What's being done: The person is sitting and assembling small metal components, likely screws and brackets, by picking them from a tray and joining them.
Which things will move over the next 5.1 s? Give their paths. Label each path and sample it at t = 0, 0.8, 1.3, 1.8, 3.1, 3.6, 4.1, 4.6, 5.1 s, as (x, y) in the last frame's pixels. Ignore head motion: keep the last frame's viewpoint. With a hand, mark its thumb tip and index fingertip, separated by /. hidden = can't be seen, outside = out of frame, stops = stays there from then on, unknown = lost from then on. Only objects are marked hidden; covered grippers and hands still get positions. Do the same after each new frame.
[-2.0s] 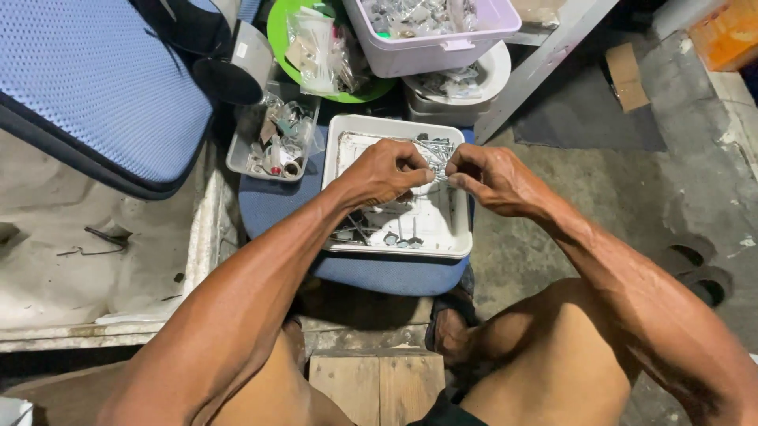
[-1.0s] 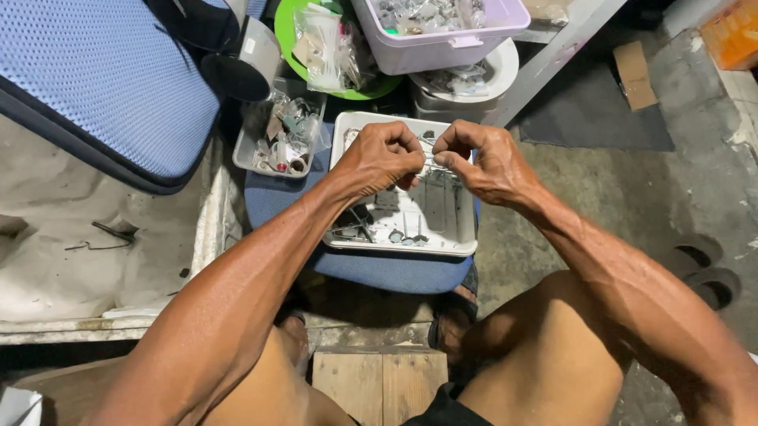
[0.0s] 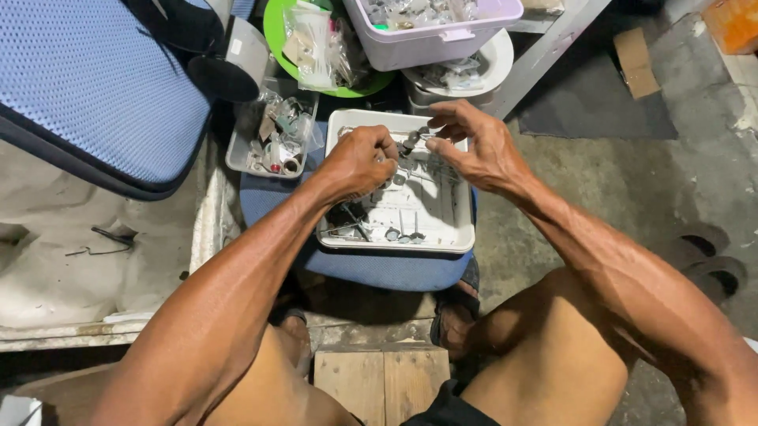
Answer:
silver roofing nail: (417, 233) (417, 233) (441, 212) (438, 156) hidden hidden hidden hidden hidden
silver roofing nail: (392, 234) (392, 234) (392, 234) (392, 234) (392, 234) (392, 234) (428, 201) (443, 171) (423, 176)
left hand: (389, 164)/(395, 161) (412, 196)/(428, 194) (383, 173)/(396, 166) (401, 161)/(401, 166) (433, 179)/(426, 173) (396, 182)/(392, 173) (403, 188)/(415, 171) (402, 182)/(402, 180) (407, 180)/(408, 180)
right hand: (431, 143)/(430, 107) (447, 220)/(440, 217) (444, 208)/(445, 213) (448, 152)/(438, 147) (457, 181)/(463, 180) (418, 234)/(413, 234) (435, 196)/(435, 204) (446, 174)/(441, 166) (436, 176)/(430, 171)

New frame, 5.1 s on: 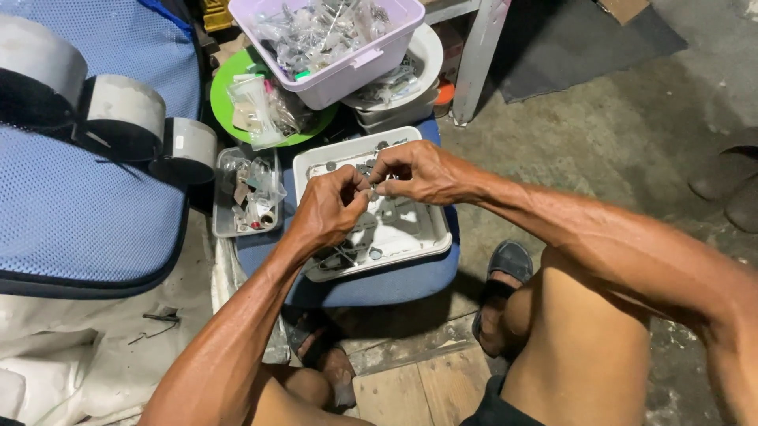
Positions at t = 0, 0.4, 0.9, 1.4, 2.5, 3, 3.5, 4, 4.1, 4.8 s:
silver roofing nail: (374, 252) (374, 252) (374, 252) (374, 253) (363, 209) (379, 198) (388, 174) (394, 196) (396, 196) hidden
left hand: (365, 196)/(366, 196) (380, 183)/(380, 174) (357, 177)/(352, 168) (339, 204)/(335, 202) (362, 217)/(363, 222) (372, 198)/(371, 208) (378, 172)/(374, 170) (399, 198)/(388, 193) (399, 199)/(389, 195) (347, 180)/(350, 181)
right hand: (377, 187)/(371, 185) (383, 181)/(380, 176) (415, 188)/(415, 186) (380, 254)/(377, 253) (374, 206)/(369, 204) (383, 195)/(378, 193) (382, 179)/(383, 170) (395, 199)/(396, 187) (398, 197)/(401, 184) (393, 200)/(386, 197)

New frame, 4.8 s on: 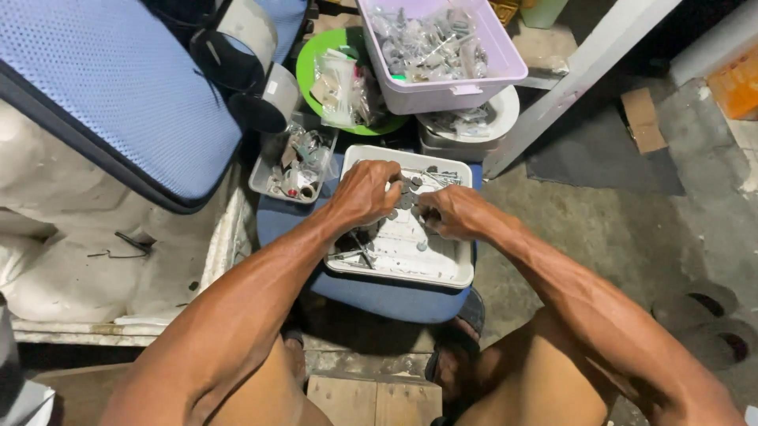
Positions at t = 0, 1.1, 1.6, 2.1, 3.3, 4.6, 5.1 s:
silver roofing nail: (422, 245) (422, 245) (422, 245) (422, 245) (413, 237) (445, 203) (432, 199)
silver roofing nail: hidden (440, 202) (429, 182) (413, 183) hidden hidden hidden
left hand: (396, 189)/(396, 190) (383, 217)/(381, 217) (410, 197)/(408, 197) (403, 194)/(403, 193) (393, 210)/(398, 211) (421, 195)/(423, 190) (423, 196)/(424, 193)
right hand: (430, 224)/(424, 218) (447, 207)/(440, 189) (430, 178)/(430, 169) (419, 180)/(418, 172) (426, 246)/(422, 242) (447, 201)/(440, 199) (439, 201)/(432, 199)

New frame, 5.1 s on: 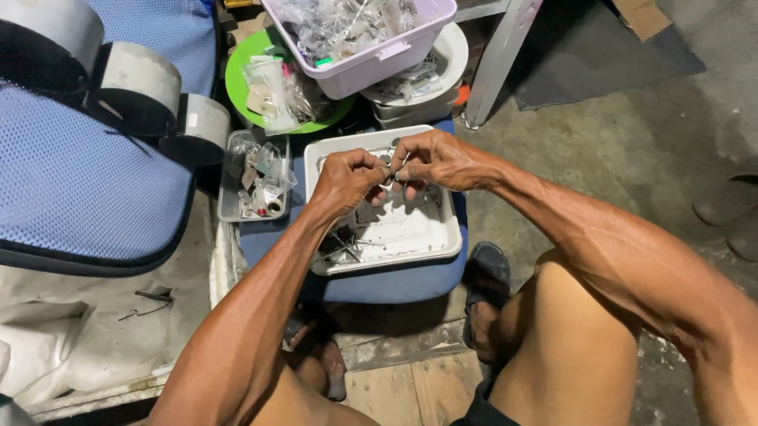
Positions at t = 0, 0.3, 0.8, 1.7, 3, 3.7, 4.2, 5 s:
silver roofing nail: (393, 175) (391, 174) (390, 190) hidden hidden hidden hidden hidden
silver roofing nail: hidden hidden hidden hidden (397, 169) (396, 204) (386, 239) (386, 239)
left hand: (385, 175)/(387, 171) (385, 179)/(388, 173) (382, 194)/(385, 190) (369, 187)/(366, 186) (390, 175)/(395, 176) (363, 172)/(365, 174) (358, 191)/(357, 190) (374, 183)/(375, 176)
right hand: (397, 176)/(389, 176) (400, 180)/(389, 171) (398, 188)/(394, 190) (428, 198)/(420, 193) (400, 171)/(411, 178) (394, 205)/(396, 203) (408, 198)/(405, 189) (394, 167)/(382, 160)

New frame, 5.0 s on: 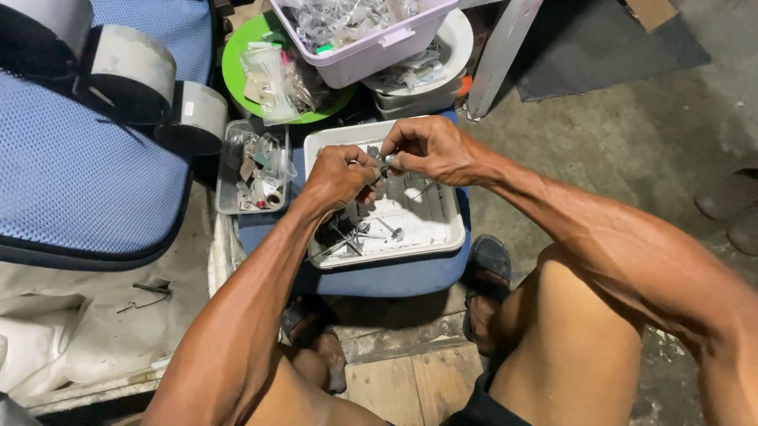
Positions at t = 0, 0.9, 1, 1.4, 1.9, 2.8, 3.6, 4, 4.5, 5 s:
silver roofing nail: (387, 162) (372, 238) (372, 238) (372, 238) hidden hidden hidden hidden hidden hidden
silver roofing nail: hidden hidden hidden (413, 170) (399, 166) (383, 160) (382, 207) stops
silver roofing nail: hidden hidden hidden hidden hidden hidden hidden hidden (412, 149) (388, 157)
left hand: (375, 177)/(375, 171) (358, 186)/(360, 183) (359, 186)/(363, 177) (361, 178)/(359, 170) (380, 169)/(385, 160) (371, 158)/(377, 150) (366, 170)/(367, 170) (369, 167)/(372, 160) (366, 148)/(370, 154) (374, 161)/(377, 157)
right hand: (396, 161)/(383, 154) (436, 196)/(426, 193) (436, 195)/(430, 192) (428, 183)/(425, 178) (411, 172)/(413, 173) (385, 167)/(386, 155) (410, 164)/(413, 166) (426, 171)/(416, 167) (417, 147)/(410, 140) (391, 158)/(385, 147)

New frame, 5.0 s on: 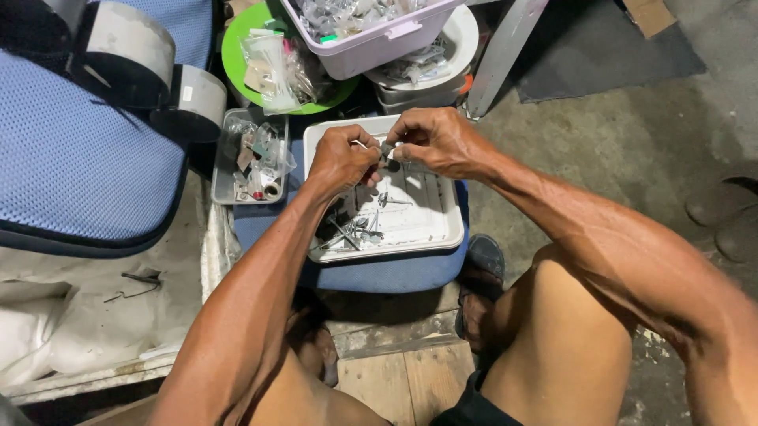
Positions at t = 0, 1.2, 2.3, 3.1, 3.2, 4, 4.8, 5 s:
silver roofing nail: (391, 151) (403, 218) stops
silver roofing nail: hidden (405, 161) (380, 140) (404, 235) stops
silver roofing nail: hidden hidden hidden hidden hidden (407, 130) (392, 136) (391, 134)
dark rubber washer: hidden hidden hidden hidden hidden (369, 154) (390, 144) (389, 137)
left hand: (377, 155)/(379, 152) (380, 153)/(383, 155) (374, 146)/(377, 141) (371, 167)/(375, 166) (372, 166)/(374, 164) (367, 156)/(371, 152) (384, 153)/(388, 147) (385, 141)/(388, 137)
right hand: (394, 153)/(389, 142) (411, 170)/(415, 167) (391, 136)/(374, 129) (431, 169)/(426, 163) (428, 170)/(426, 163) (410, 138)/(414, 132) (398, 134)/(388, 127) (393, 132)/(390, 130)

